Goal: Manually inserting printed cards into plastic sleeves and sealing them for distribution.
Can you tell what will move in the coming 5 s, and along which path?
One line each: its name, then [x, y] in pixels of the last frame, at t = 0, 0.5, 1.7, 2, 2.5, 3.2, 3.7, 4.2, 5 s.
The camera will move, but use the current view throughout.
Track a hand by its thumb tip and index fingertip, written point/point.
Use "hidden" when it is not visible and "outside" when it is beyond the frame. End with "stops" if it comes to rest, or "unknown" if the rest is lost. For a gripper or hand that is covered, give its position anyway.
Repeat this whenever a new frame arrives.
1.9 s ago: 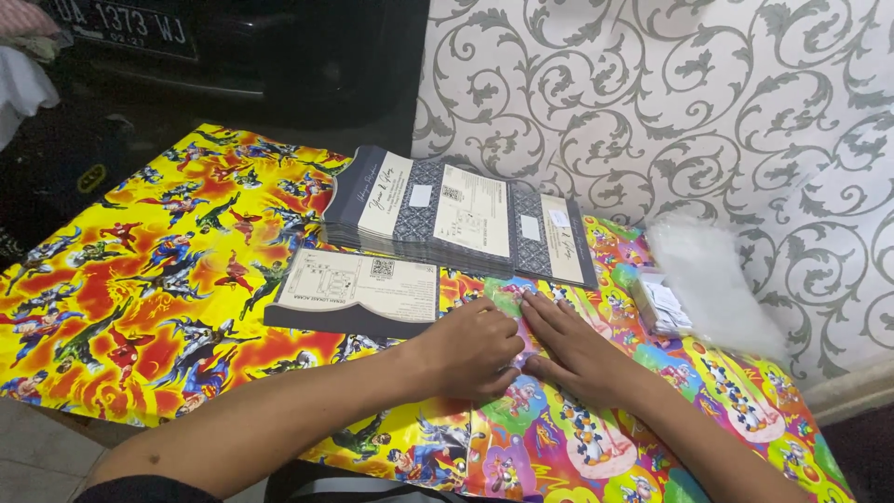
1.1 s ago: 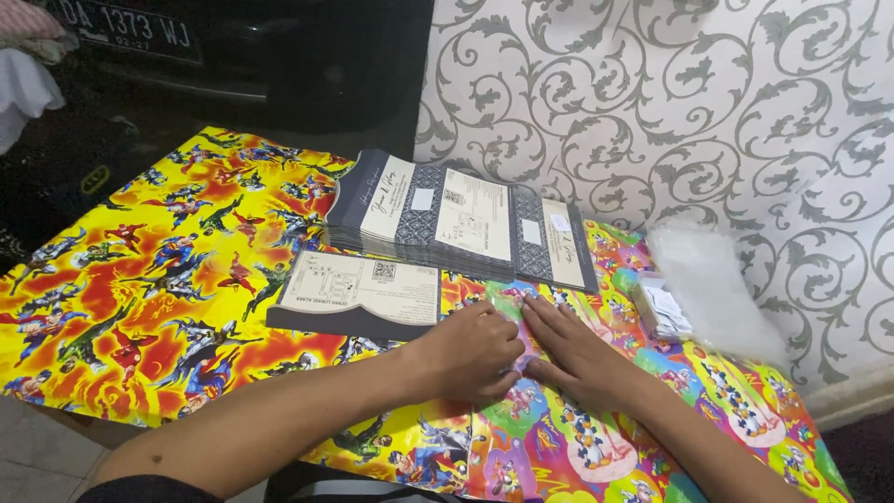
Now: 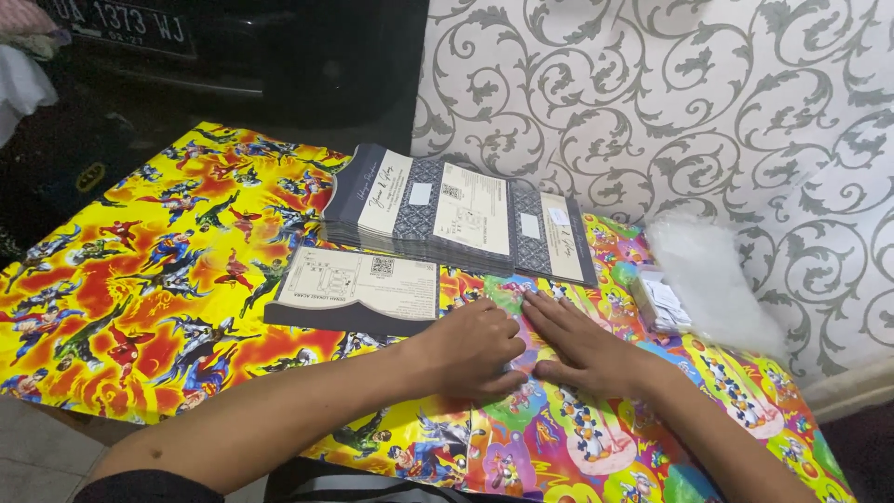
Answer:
left hand: [524, 378]/[506, 352] [527, 384]/[513, 355] [526, 343]/[487, 349] [519, 345]/[484, 348] [509, 359]/[483, 349] [507, 359]/[486, 347] [506, 353]/[495, 344] [508, 346]/[496, 337] [510, 344]/[498, 332]
right hand: [529, 367]/[519, 305] [535, 376]/[524, 310] [537, 377]/[525, 308] [537, 379]/[527, 308] [537, 379]/[526, 308] [537, 377]/[528, 306] [542, 368]/[529, 302] [542, 335]/[531, 288] [528, 338]/[528, 293]

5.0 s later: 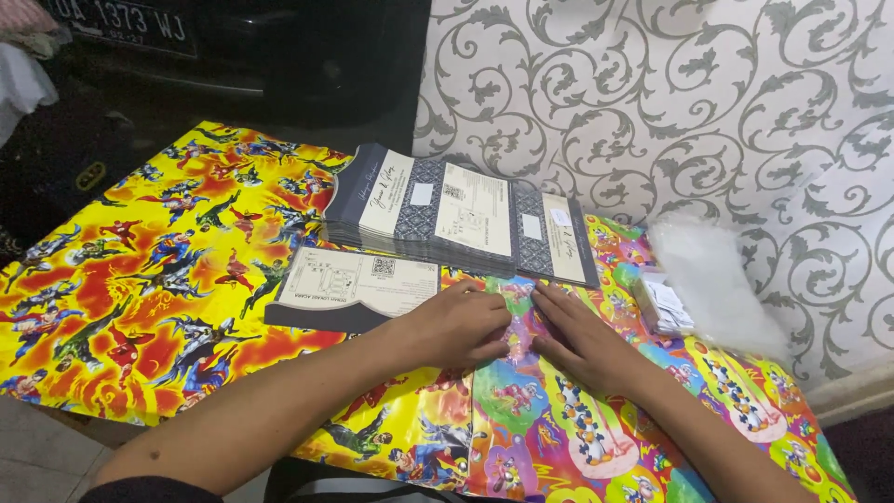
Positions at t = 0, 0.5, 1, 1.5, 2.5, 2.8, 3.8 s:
folded navy and cream invitation card: [356, 289] [356, 289] [356, 289] [356, 289] [364, 296] [366, 304] [381, 300]
clear plastic sleeve: [520, 344] [520, 343] [520, 343] [520, 344] [528, 350] [528, 350] [539, 353]
left hand: [512, 346]/[500, 334] [510, 346]/[502, 332] [508, 346]/[507, 329] [507, 346]/[505, 327] [408, 345]/[419, 281] [415, 352]/[424, 268] [427, 312]/[454, 268]
right hand: [530, 340]/[531, 295] [535, 338]/[530, 294] [535, 337]/[530, 294] [534, 336]/[529, 293] [546, 340]/[537, 301] [542, 343]/[536, 307] [559, 328]/[551, 308]

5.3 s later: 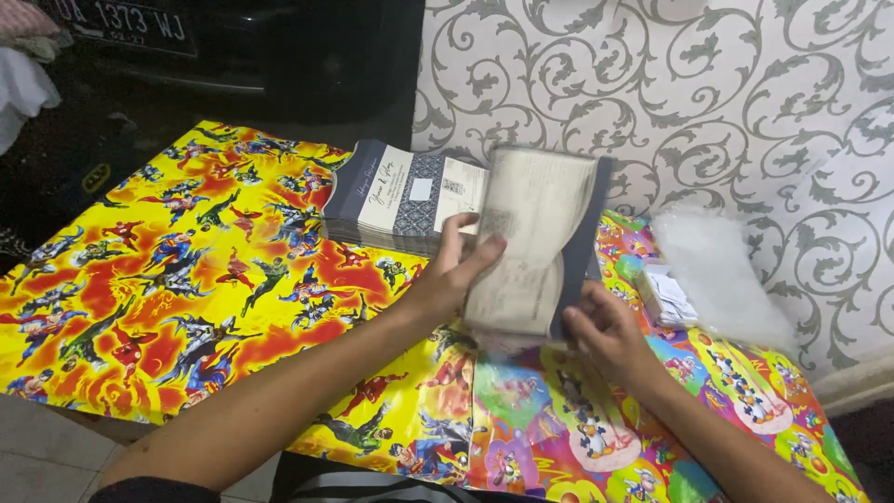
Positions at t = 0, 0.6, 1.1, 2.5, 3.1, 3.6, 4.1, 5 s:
folded navy and cream invitation card: [536, 245] [637, 229] [650, 228] [551, 284] [568, 257] [587, 241] [609, 231] [601, 243]
clear plastic sleeve: [528, 349] [529, 330] [545, 341] [531, 382] [525, 390] [518, 374] [510, 377] [484, 373]
left hand: [512, 238]/[483, 219] [479, 295]/[478, 269] [472, 287]/[475, 280] [479, 274]/[485, 278] [481, 309]/[511, 297] [494, 285]/[502, 274] [489, 327]/[498, 286] [498, 285]/[500, 291]
right hand: [572, 315]/[568, 303] [592, 294]/[583, 288] [596, 298]/[586, 285] [548, 349]/[546, 347] [555, 324]/[569, 343] [553, 303]/[561, 312] [568, 288]/[572, 295] [574, 306]/[574, 288]

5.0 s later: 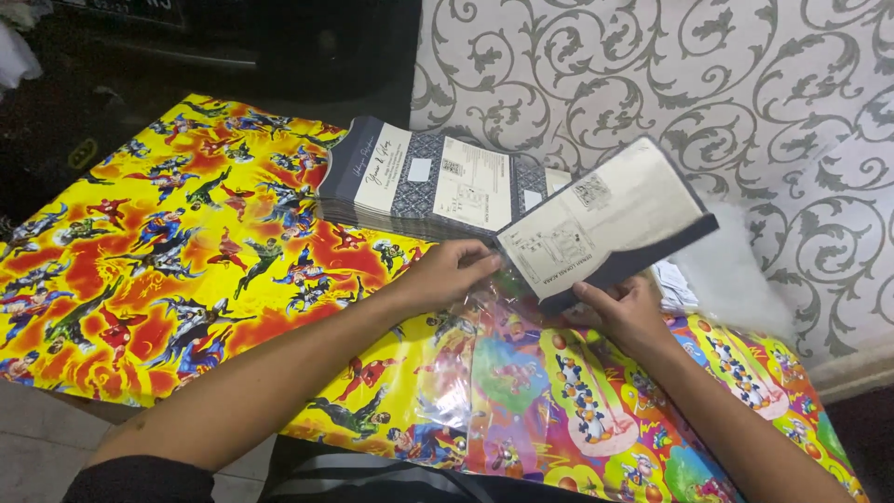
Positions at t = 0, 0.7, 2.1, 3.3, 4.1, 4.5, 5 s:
folded navy and cream invitation card: [605, 226] [611, 243] [595, 225] [600, 224] [651, 209] [614, 218] [597, 226]
clear plastic sleeve: [482, 356] [465, 354] [475, 352] [485, 358] [512, 354] [473, 357] [462, 362]
left hand: [499, 268]/[500, 275] [479, 247]/[483, 251] [479, 232]/[488, 247] [488, 242]/[493, 249] [486, 257]/[489, 259] [483, 247]/[484, 253] [483, 244]/[486, 250]
right hand: [575, 291]/[574, 272] [558, 287]/[561, 288] [556, 290]/[559, 279] [564, 290]/[562, 278] [607, 261]/[596, 274] [572, 276]/[572, 278] [567, 287]/[566, 269]

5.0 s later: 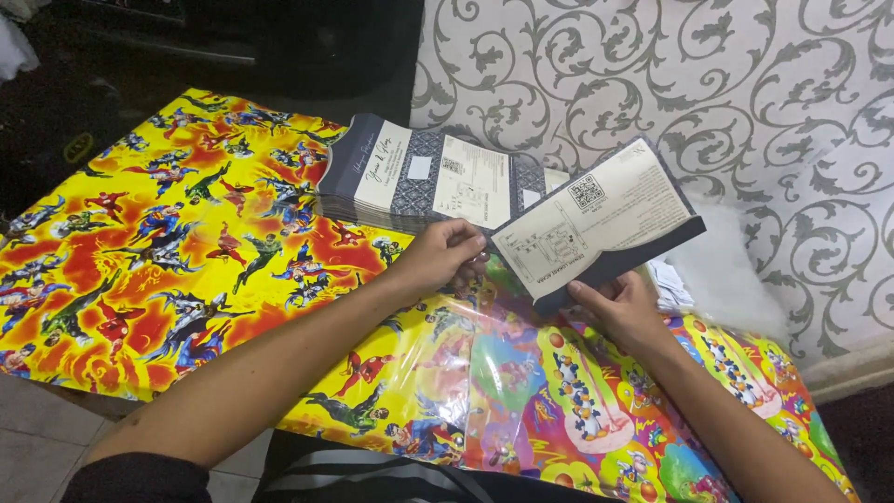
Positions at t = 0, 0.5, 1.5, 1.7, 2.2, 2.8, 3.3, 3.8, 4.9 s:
folded navy and cream invitation card: [596, 226] [647, 209] [631, 212] [638, 208] [611, 224] [610, 225] [611, 229] [620, 229] [611, 225]
clear plastic sleeve: [461, 361] [512, 363] [513, 362] [511, 360] [487, 361] [488, 359] [492, 360] [501, 363] [506, 362]
left hand: [483, 243]/[486, 249] [488, 272]/[487, 269] [485, 266]/[488, 264] [482, 261]/[486, 260] [492, 247]/[497, 246] [492, 242]/[498, 244] [492, 260]/[497, 244] [497, 255]/[503, 241] [494, 265]/[504, 246]
right hand: [566, 287]/[564, 269] [604, 273]/[599, 264] [590, 273]/[587, 253] [602, 279]/[598, 261] [586, 286]/[580, 263] [580, 288]/[575, 271] [579, 291]/[578, 269] [590, 292]/[584, 265] [584, 282]/[584, 256]

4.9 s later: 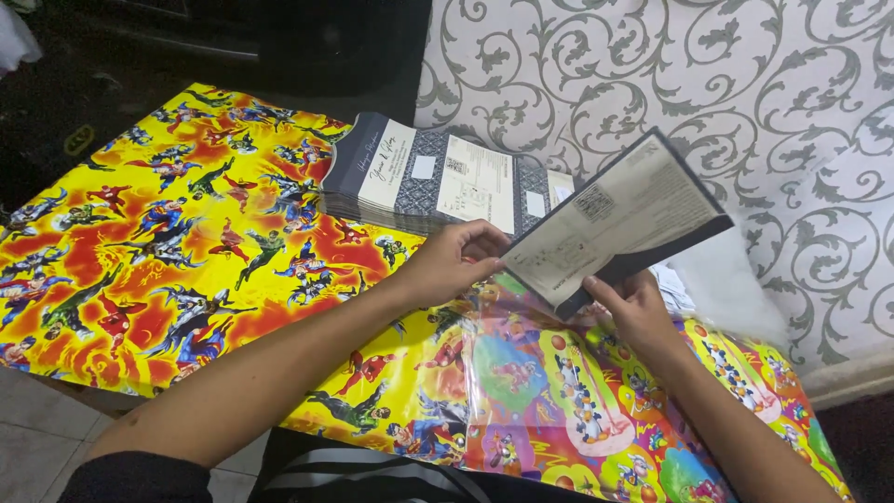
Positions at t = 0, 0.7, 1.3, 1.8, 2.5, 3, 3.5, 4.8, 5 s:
folded navy and cream invitation card: [615, 228] [541, 248] [525, 246] [519, 266] [518, 278] [528, 316] [535, 331] [561, 372] [562, 375]
clear plastic sleeve: [508, 363] [497, 379] [515, 384] [519, 380] [521, 367] [528, 360] [539, 354] [561, 372] [562, 375]
left hand: [498, 266]/[508, 247] [497, 260]/[498, 252] [508, 265]/[497, 245] [506, 284]/[491, 245] [501, 277]/[476, 220] [509, 289]/[498, 236] [493, 284]/[494, 247] [511, 299]/[510, 287] [508, 305]/[516, 284]
right hand: [587, 285]/[588, 259] [551, 296]/[554, 270] [572, 287]/[574, 252] [570, 284]/[573, 250] [566, 281]/[561, 261] [568, 274]/[562, 257] [556, 283]/[559, 243] [554, 305]/[553, 250] [556, 304]/[555, 253]

